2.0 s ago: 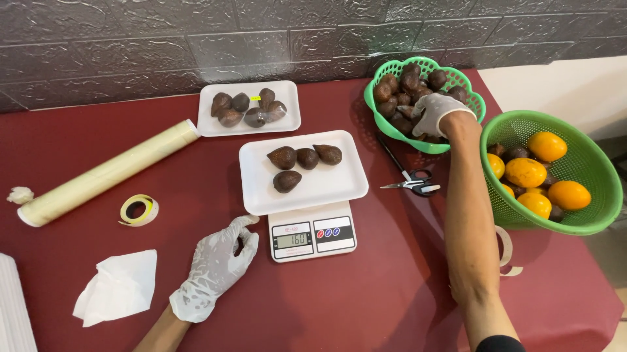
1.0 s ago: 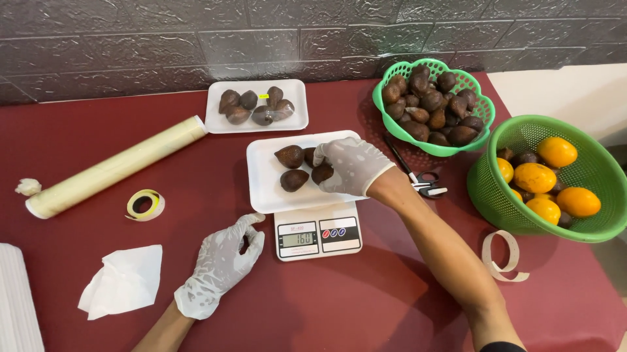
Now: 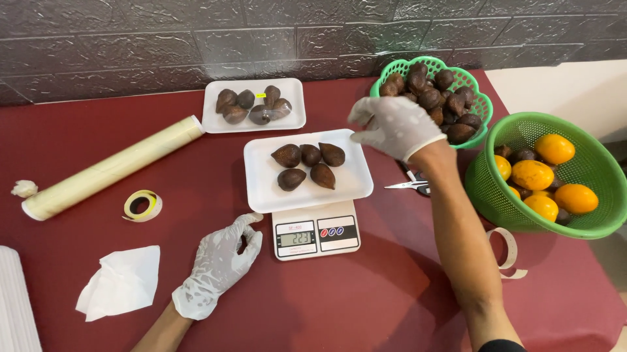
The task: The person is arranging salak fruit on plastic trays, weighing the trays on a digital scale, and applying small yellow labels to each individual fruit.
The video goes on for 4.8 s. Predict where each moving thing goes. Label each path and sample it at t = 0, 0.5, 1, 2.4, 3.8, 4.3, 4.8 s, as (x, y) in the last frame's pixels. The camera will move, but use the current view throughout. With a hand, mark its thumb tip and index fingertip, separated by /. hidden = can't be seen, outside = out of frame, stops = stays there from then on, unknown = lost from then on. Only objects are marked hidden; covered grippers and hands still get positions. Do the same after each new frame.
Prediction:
white foam tray: (309, 171) (309, 171) (309, 171) (309, 171) (308, 171) (281, 187) (257, 209)
elongated dark salak fruit: hidden hidden hidden (349, 174) (234, 298) stops
left hand: (253, 239)/(258, 219) (254, 237)/(258, 217) (254, 238)/(258, 218) (254, 238)/(259, 218) (243, 216)/(248, 190) (215, 201)/(231, 194) (179, 198)/(210, 205)
right hand: (356, 138)/(355, 126) (412, 124)/(413, 114) (411, 128)/(409, 114) (349, 180)/(348, 161) (344, 139)/(345, 138) (326, 158)/(322, 156) (320, 185)/(319, 183)

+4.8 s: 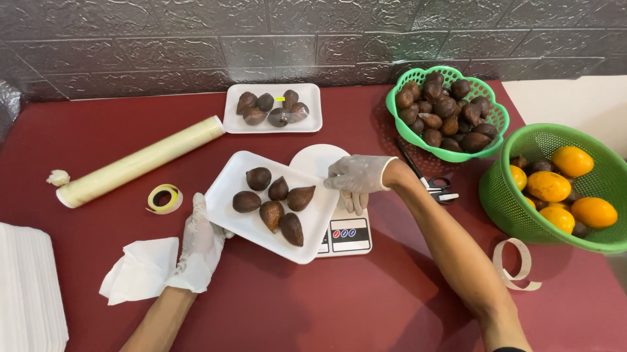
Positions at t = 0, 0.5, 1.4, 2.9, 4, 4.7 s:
white foam tray: (271, 206) (260, 229) (260, 248) (270, 253) (288, 205) (300, 218)
white digital scale: (333, 202) (333, 202) (345, 175) (359, 112) stops
left hand: (198, 193)/(226, 201) (195, 191)/(207, 206) (207, 185)/(219, 202) (215, 195)/(226, 215) (223, 193)/(243, 198) (261, 224)/(242, 199)
right hand: (333, 185)/(332, 184) (316, 198)/(309, 165) (326, 235)/(299, 177) (391, 145)/(377, 138) (330, 182)/(321, 174) (372, 200)/(371, 181)

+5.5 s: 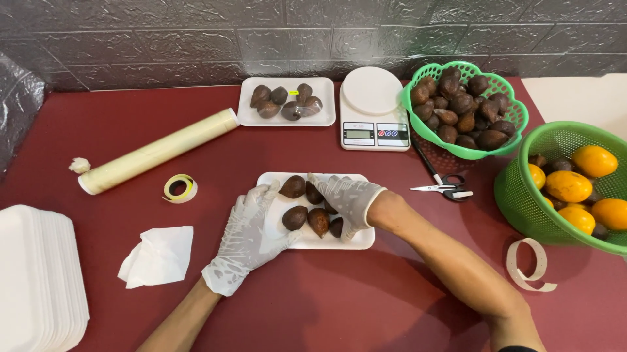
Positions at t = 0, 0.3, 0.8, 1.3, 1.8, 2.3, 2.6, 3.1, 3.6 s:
white foam tray: (315, 210) (315, 210) (315, 210) (315, 210) (315, 210) (315, 210) (318, 215) (337, 221) (368, 221)
left hand: (300, 239)/(278, 184) (300, 236)/(284, 195) (304, 236)/(280, 183) (306, 238)/(281, 190) (296, 230)/(264, 179) (272, 203)/(263, 180) (263, 201)/(252, 180) (271, 210)/(279, 225) (313, 251)/(323, 252)
right hand: (341, 247)/(310, 184) (339, 243)/(306, 181) (339, 239)/(312, 184) (338, 246)/(315, 187) (340, 235)/(321, 178) (337, 227)/(352, 205) (340, 282)/(338, 259) (380, 249)/(379, 239) (411, 228)/(404, 219)

